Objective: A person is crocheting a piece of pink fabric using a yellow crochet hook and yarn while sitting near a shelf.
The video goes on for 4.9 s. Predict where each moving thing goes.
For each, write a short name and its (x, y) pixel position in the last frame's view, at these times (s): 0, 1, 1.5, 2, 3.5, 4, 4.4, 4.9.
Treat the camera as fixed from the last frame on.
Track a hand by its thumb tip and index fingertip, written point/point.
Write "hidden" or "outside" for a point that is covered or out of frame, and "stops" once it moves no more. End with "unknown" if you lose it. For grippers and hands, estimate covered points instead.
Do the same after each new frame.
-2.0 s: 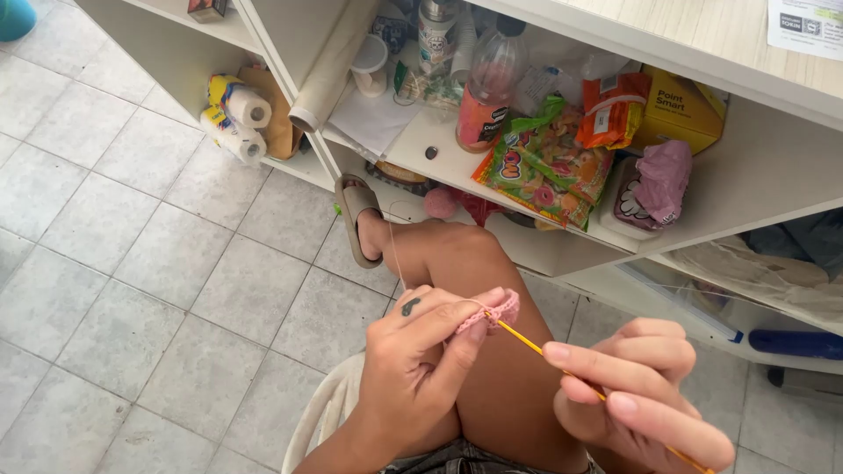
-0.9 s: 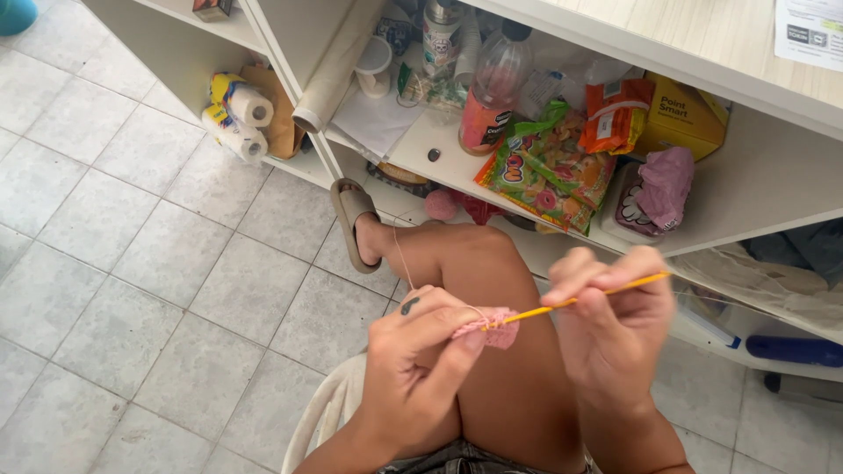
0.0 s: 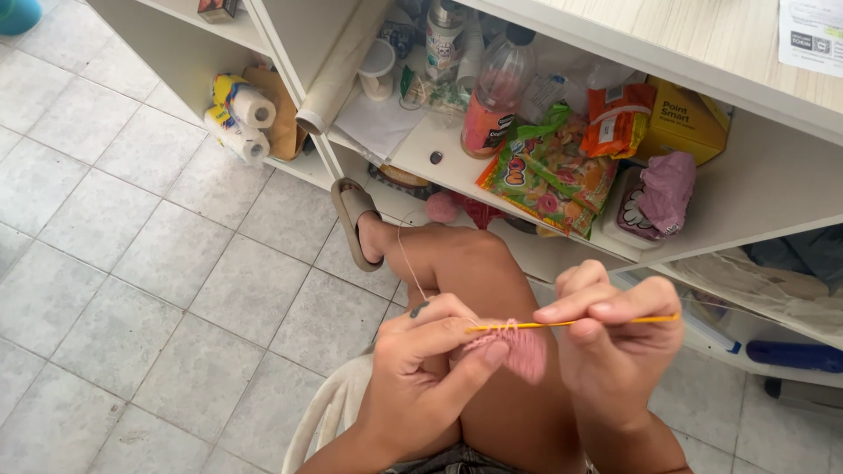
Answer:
yellow crochet hook: (569, 324) (576, 371) (572, 316) (559, 294) (573, 365) (519, 333) (584, 311) (536, 369)
pink crocheted fabric piece: (516, 350) (504, 313) (501, 372) (483, 377) (498, 311) (491, 305) (486, 323) (497, 299)
left hand: (502, 343)/(506, 340) (484, 315)/(495, 302) (489, 356)/(490, 360) (479, 357)/(485, 359) (486, 317)/(500, 295) (487, 311)/(501, 295) (480, 316)/(503, 315) (478, 308)/(484, 283)
right hand: (585, 330)/(604, 320) (574, 380)/(605, 382) (590, 318)/(599, 308) (574, 277)/(582, 278) (577, 373)/(611, 377) (515, 337)/(534, 337) (596, 310)/(612, 302) (531, 378)/(559, 384)

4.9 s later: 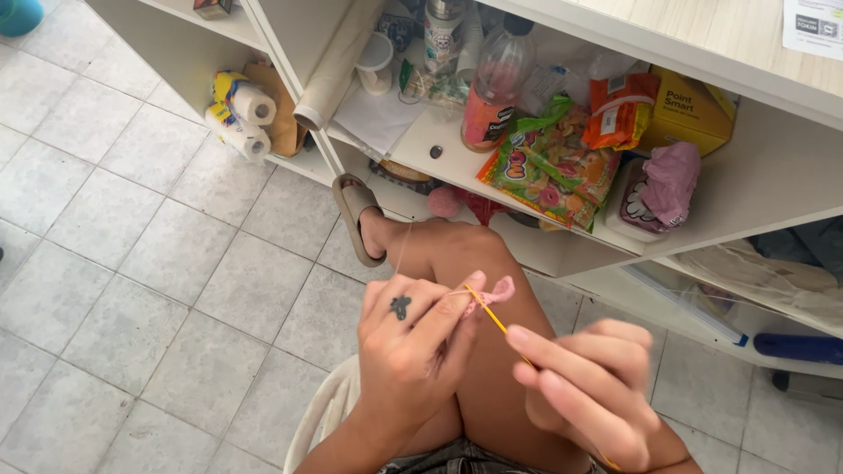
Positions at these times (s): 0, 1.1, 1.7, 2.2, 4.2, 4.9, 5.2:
yellow crochet hook: (532, 365) (545, 304) (497, 338) (544, 294) (415, 179) (424, 191) (435, 200)
pink crocheted fabric piece: (493, 294) (487, 345) (472, 305) (458, 338) (378, 252) (436, 252) (448, 249)
left hand: (474, 302)/(480, 277) (477, 335)/(482, 345) (472, 308)/(481, 291) (459, 322)/(475, 325) (338, 215)/(380, 247) (388, 238)/(406, 242) (394, 240)/(414, 248)
right hand: (527, 374)/(555, 379) (569, 291)/(576, 291) (501, 354)/(514, 345) (556, 295)/(568, 288) unknown

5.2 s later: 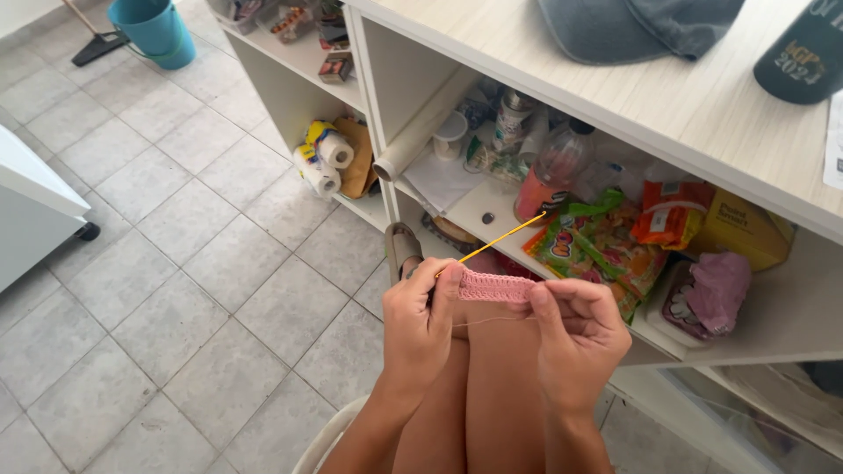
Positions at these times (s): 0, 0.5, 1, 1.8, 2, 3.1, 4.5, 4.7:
yellow crochet hook: (491, 244) (529, 269) (565, 299) (558, 327) (575, 307) (606, 395) (573, 326) (604, 362)
pink crocheted fabric piece: (494, 287) (507, 305) (524, 329) (527, 324) (536, 346) (531, 337) (538, 352) (531, 326)
left hand: (452, 268)/(465, 281) (486, 282)/(501, 298) (515, 316)/(524, 312) (521, 323)/(536, 319) (524, 332)/(537, 335) (520, 335)/(535, 313) (526, 344)/(539, 334) (520, 332)/(533, 311)
right hand: (538, 287)/(547, 289) (547, 278)/(518, 258) (573, 299)/(571, 297) (557, 329)/(574, 332) (584, 308)/(590, 303) (594, 390)/(634, 400) (592, 320)/(604, 321) (607, 364)/(638, 369)

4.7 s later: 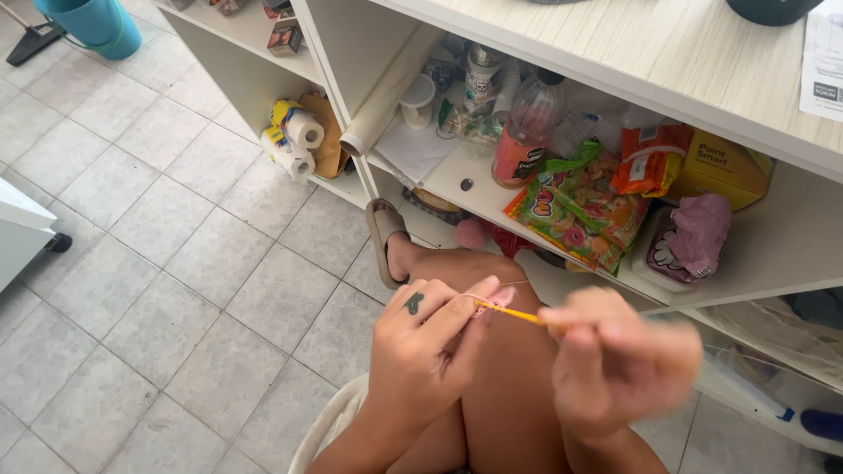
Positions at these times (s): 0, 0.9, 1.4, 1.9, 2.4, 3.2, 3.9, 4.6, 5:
yellow crochet hook: (573, 328) (564, 313) (568, 320) (545, 373) (555, 328) (526, 310) (497, 318) (522, 318) (521, 322)
pink crocheted fabric piece: (495, 299) (492, 369) (461, 394) (468, 329) (478, 386) (456, 356) (479, 338) (493, 334) (489, 331)
left hand: (485, 306)/(496, 283) (484, 337)/(498, 340) (464, 361)/(466, 374) (466, 317)/(465, 322) (471, 352)/(492, 351) (457, 340)/(458, 375) (485, 323)/(476, 327) (455, 320)/(475, 318) (483, 327)/(495, 325)
right hand: (577, 329)/(608, 332) (583, 313)/(595, 304) (582, 316)/(593, 305) (546, 384)/(571, 379) (563, 334)/(581, 321) (539, 304)/(551, 306) (507, 329)/(521, 324) (528, 323)/(551, 329) (527, 329)/(549, 331)

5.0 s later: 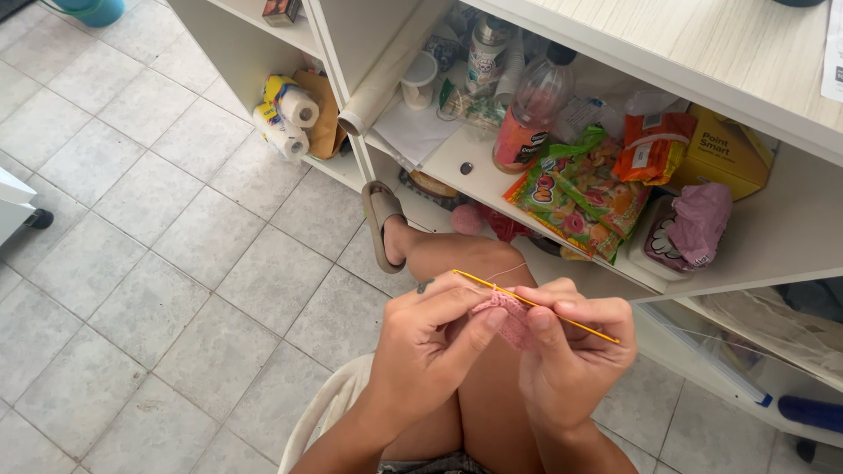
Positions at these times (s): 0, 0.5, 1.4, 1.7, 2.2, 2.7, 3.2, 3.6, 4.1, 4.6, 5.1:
yellow crochet hook: (535, 305) (597, 334) (596, 283) (608, 309) (527, 368) (603, 310) (582, 314) (547, 321) (605, 306) (550, 303) (535, 344)
pink crocheted fabric piece: (503, 315) (494, 293) (506, 323) (496, 310) (500, 292) (510, 320) (504, 287) (510, 321) (490, 369) (501, 321) (513, 309)
left hand: (500, 309)/(511, 308) (494, 306)/(506, 287) (505, 315)/(515, 323) (503, 310)/(515, 299) (491, 298)/(499, 278) (497, 308)/(517, 313) (494, 297)/(506, 275) (502, 306)/(505, 271) (500, 330)/(516, 332) (509, 312)/(519, 301) (507, 311)/(518, 290)
right hand: (542, 313)/(563, 315) (589, 335)/(638, 333) (609, 279)/(626, 269) (611, 308)/(648, 302) (513, 369)/(544, 389) (610, 311)/(638, 306) (595, 315)/(620, 318) (556, 331)/(576, 324) (615, 312)/(636, 297) (573, 298)/(582, 298) (541, 368)/(562, 370)

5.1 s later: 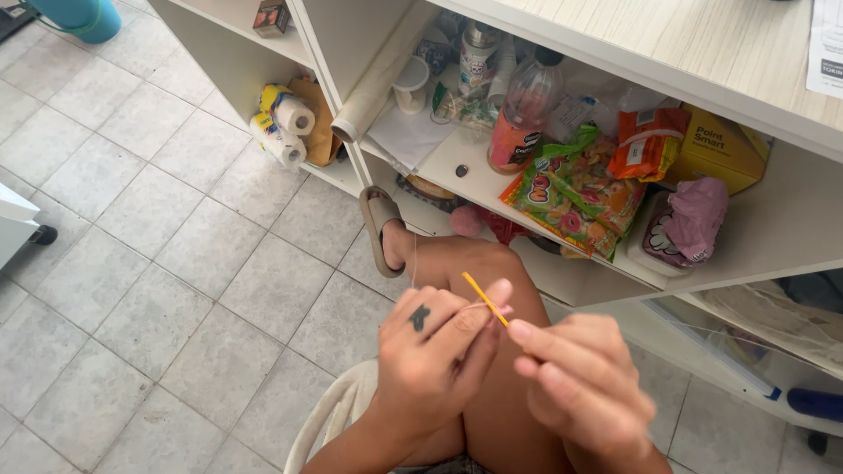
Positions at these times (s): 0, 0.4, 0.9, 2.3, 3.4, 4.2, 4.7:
yellow crochet hook: (524, 348) (594, 312) (558, 299) (600, 295) (624, 365) (520, 368) (599, 333)
pink crocheted fabric piece: (501, 313) (494, 373) (485, 348) (502, 345) (503, 319) (502, 314) (491, 351)
left hand: (495, 316)/(505, 295) (497, 344)/(513, 337) (501, 323)/(510, 337) (503, 319)/(514, 323) (499, 312)/(513, 299) (494, 309)/(506, 307) (494, 317)/(510, 331)
right hand: (530, 372)/(550, 373) (610, 312)/(623, 303) (578, 293)/(587, 293) (621, 287)/(643, 283) (622, 360)/(669, 377) (514, 378)/(539, 400) (610, 334)/(639, 329)

